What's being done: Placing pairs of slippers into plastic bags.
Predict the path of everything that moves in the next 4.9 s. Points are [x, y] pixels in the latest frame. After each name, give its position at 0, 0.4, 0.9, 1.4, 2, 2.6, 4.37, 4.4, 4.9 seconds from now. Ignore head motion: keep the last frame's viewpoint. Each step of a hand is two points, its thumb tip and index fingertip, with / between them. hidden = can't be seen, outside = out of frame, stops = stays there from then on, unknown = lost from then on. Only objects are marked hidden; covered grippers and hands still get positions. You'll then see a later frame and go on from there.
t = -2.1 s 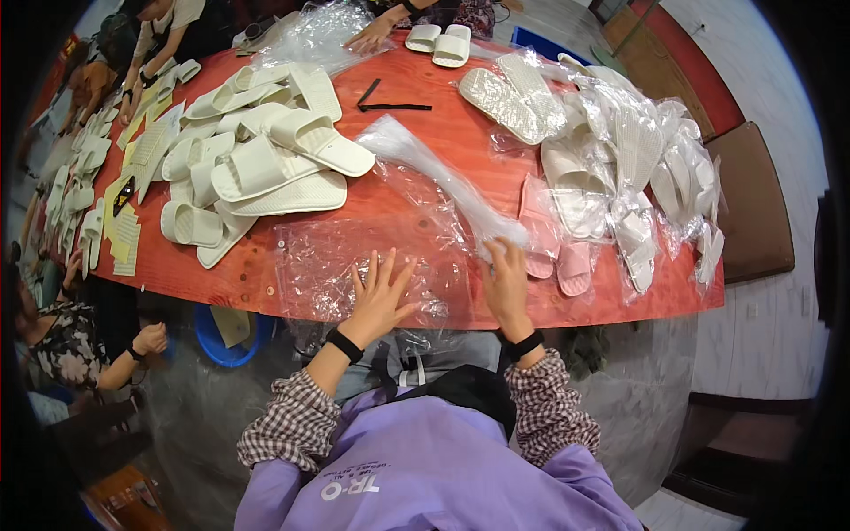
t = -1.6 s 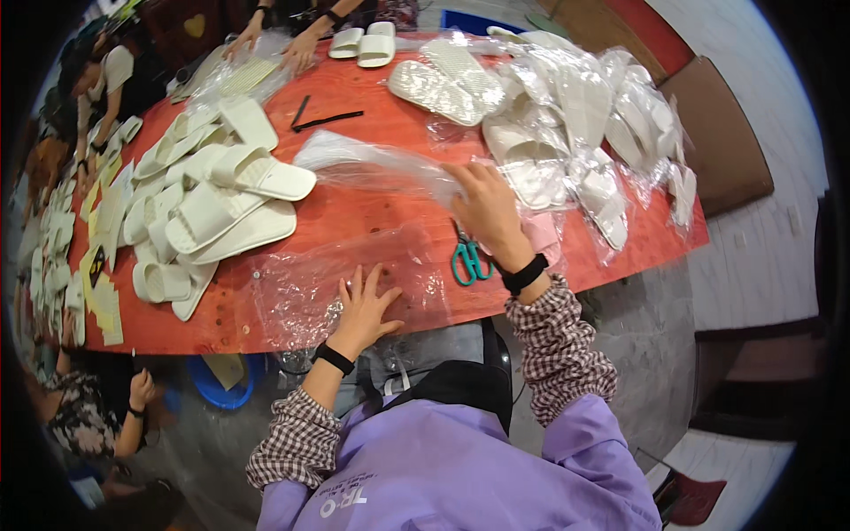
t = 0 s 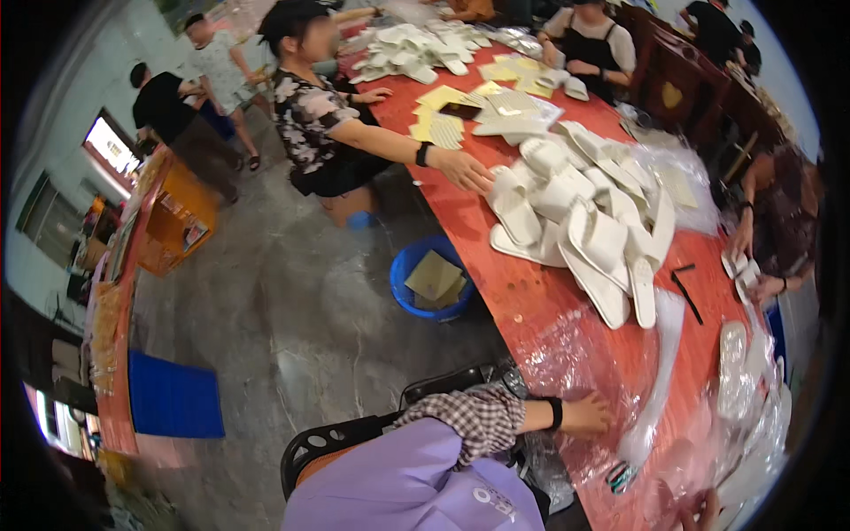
pair of pink slippers: [680, 489] [593, 403] [586, 410] [594, 432] [594, 432] [578, 421] [566, 163] stops
clear plastic bag: [677, 481] [594, 393] [586, 403] [581, 412] [563, 405] [565, 405] [574, 397] [573, 394] [571, 387]
left hand: [584, 438]/[601, 427] [543, 316]/[562, 342] [538, 404]/[569, 363] [504, 388]/[505, 387] [551, 363]/[551, 343] [553, 391]/[562, 378] [518, 400]/[555, 382] [517, 397]/[552, 382] [566, 423]/[595, 419]
right hand: [674, 508]/[686, 475] [614, 451]/[617, 428] [622, 436]/[636, 423] [665, 435]/[671, 421] [600, 438]/[625, 421] [603, 438]/[627, 422] [566, 440]/[605, 420] [566, 440]/[604, 420] [652, 479]/[675, 471]

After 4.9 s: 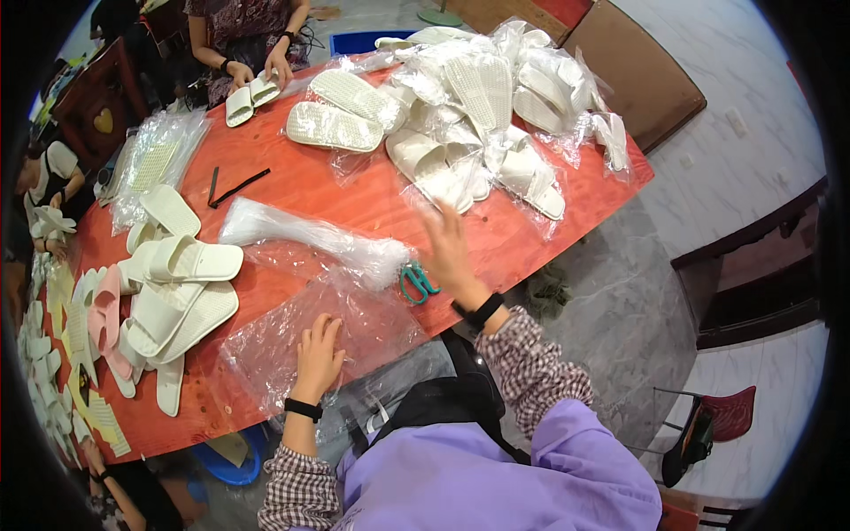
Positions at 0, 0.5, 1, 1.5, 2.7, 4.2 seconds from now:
pair of white slippers: [438, 166] [432, 132] [406, 277] [343, 378] [334, 340] [294, 379]
clear plastic bag: [438, 170] [428, 140] [421, 249] [322, 359] stops
left hand: [341, 355]/[338, 322] [344, 352]/[340, 319] [348, 347]/[339, 304] [330, 324]/[330, 298] [271, 374]/[268, 359] [303, 385]/[295, 358]
right hand: [425, 242]/[419, 214] [476, 115]/[476, 121] [472, 72]/[462, 90] [235, 357]/[226, 326] [399, 313]/[375, 294] [370, 340]/[357, 298]

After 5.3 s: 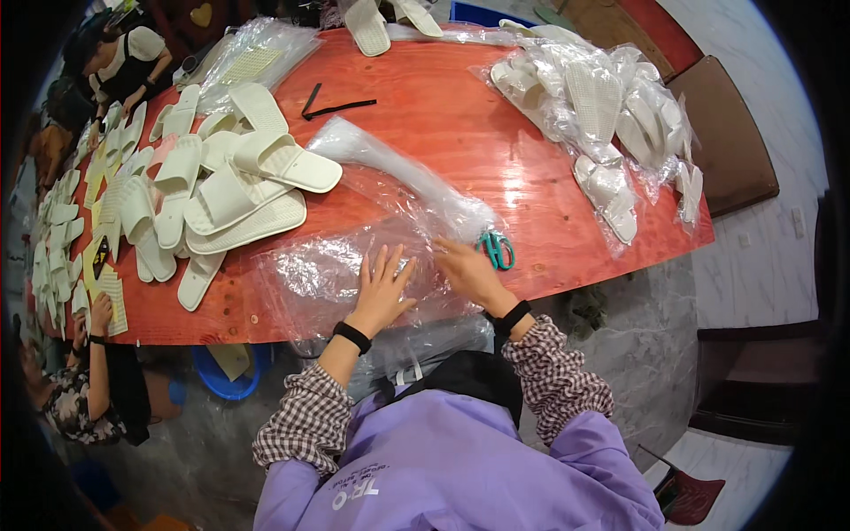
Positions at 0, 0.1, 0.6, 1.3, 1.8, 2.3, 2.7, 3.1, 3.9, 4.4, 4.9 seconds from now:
long bundle of clear plastic: [409, 173] [403, 172] [397, 158] [388, 166] [410, 157] [410, 157] [410, 157] [395, 143] [397, 175] stops
clear plastic bag: [365, 276] [365, 275] [367, 279] [369, 284] [374, 273] [382, 283] stops
pair of white slippers: [607, 196] [607, 196] [607, 196] [607, 196] [607, 196] [607, 196] [607, 196] [607, 196] [607, 196] [544, 202] [528, 218]
clear plastic bag: [607, 202] [607, 202] [607, 202] [607, 202] [607, 202] [607, 202] [607, 202] [607, 202] [607, 202] [545, 193] [529, 206]
right hand: [436, 283]/[428, 251] [461, 255]/[447, 227] [473, 212]/[454, 193] [452, 235]/[440, 215] [490, 226]/[490, 216] [475, 330]/[470, 300] [504, 257]/[500, 237] [475, 175]/[459, 156] [579, 200]/[590, 189] [535, 207]/[543, 180] [555, 220]/[558, 190]

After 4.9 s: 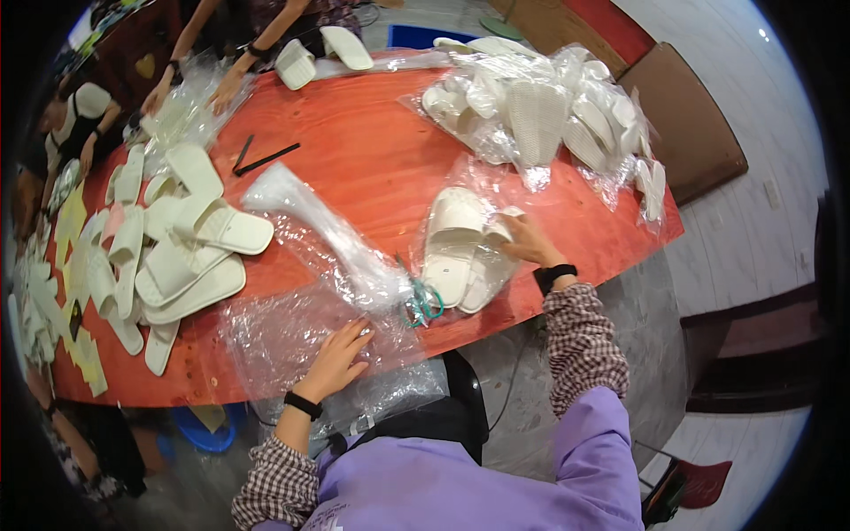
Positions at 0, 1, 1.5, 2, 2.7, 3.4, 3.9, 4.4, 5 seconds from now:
long bundle of clear plastic: [329, 235] [329, 235] [329, 235] [329, 235] [329, 235] [329, 235] [330, 230] [331, 199] [325, 228]
pair of white slippers: [470, 250] [318, 360] [306, 365] [312, 363] [327, 354] [101, 272] [124, 273] stops
clear plastic bag: [470, 236] [312, 364] [315, 363] [315, 362] [312, 357] [303, 353] [318, 351] [316, 342] [309, 345]
left hand: [364, 367]/[370, 332] [244, 347]/[274, 330] [253, 367]/[251, 354] [254, 381]/[241, 368] [329, 372]/[313, 338] [91, 292]/[78, 281] [372, 378]/[361, 336] [367, 371]/[360, 330] [362, 364]/[356, 327]
right hand: [500, 246]/[501, 214] [403, 386]/[399, 338] [394, 343]/[377, 308] [377, 338]/[367, 288] [375, 349]/[364, 309] [367, 350]/[355, 310] [402, 318]/[390, 288] [405, 233]/[398, 212] [437, 279]/[428, 256]

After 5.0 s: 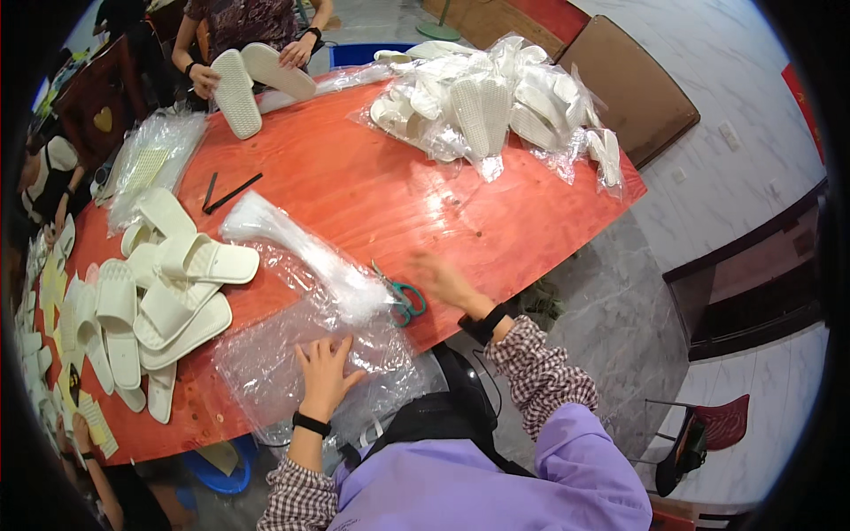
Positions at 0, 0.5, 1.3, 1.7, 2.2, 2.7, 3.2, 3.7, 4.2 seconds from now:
pair of white slippers: [482, 117] [482, 117] [446, 206] [438, 256] [453, 262] [226, 137] [118, 318] [151, 277] [159, 243]
clear plastic bag: [483, 125] [483, 125] [444, 212] [435, 260] [447, 270] [175, 166] [56, 330] [186, 376] [313, 404]
pair of white slippers: [432, 130] [432, 130] [376, 191] [368, 201] stops
clear plastic bag: [429, 133] [429, 133] [360, 188] [356, 205] stops
right hand: [418, 280]/[405, 260] [439, 177]/[435, 170] [395, 255]/[380, 241] [438, 197]/[439, 190] [456, 221]/[461, 220] [171, 90]/[191, 71] [61, 277]/[56, 270] [290, 409]/[258, 419] [415, 359]/[378, 367]

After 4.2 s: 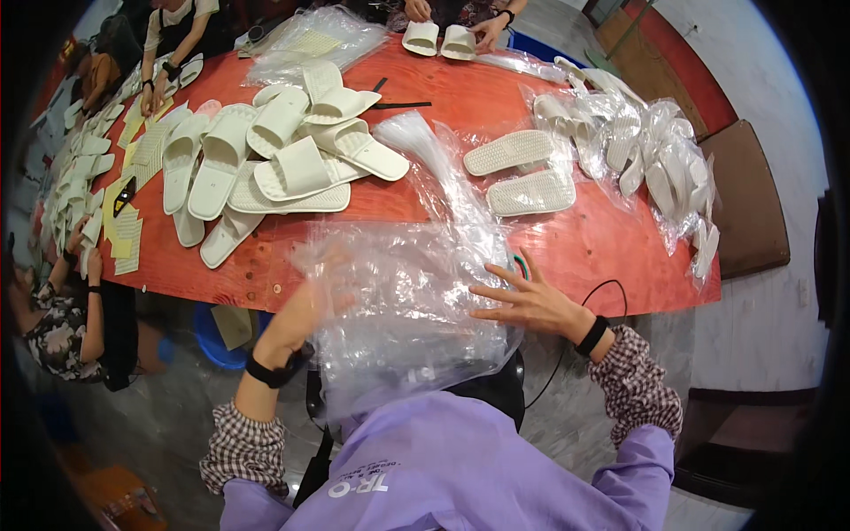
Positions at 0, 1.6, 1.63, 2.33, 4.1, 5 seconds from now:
clear plastic bag: [405, 312] [398, 297] [397, 297] [391, 283] [391, 283] hidden
pair of white slippers: [521, 173] [521, 173] [521, 173] [521, 173] [199, 106] [249, 102]
clear plastic bag: [510, 173] [510, 173] [510, 173] [510, 173] [221, 20] [399, 299]
left hand: [343, 296]/[345, 252] [423, 309]/[444, 270] [422, 310]/[445, 270] [423, 316]/[452, 274] [455, 312]/[470, 269] [275, 265]/[296, 238]
right hand: [501, 322]/[470, 312] [486, 275]/[486, 234] [487, 273]/[486, 233] [496, 264]/[489, 241] outside [486, 300]/[489, 260]

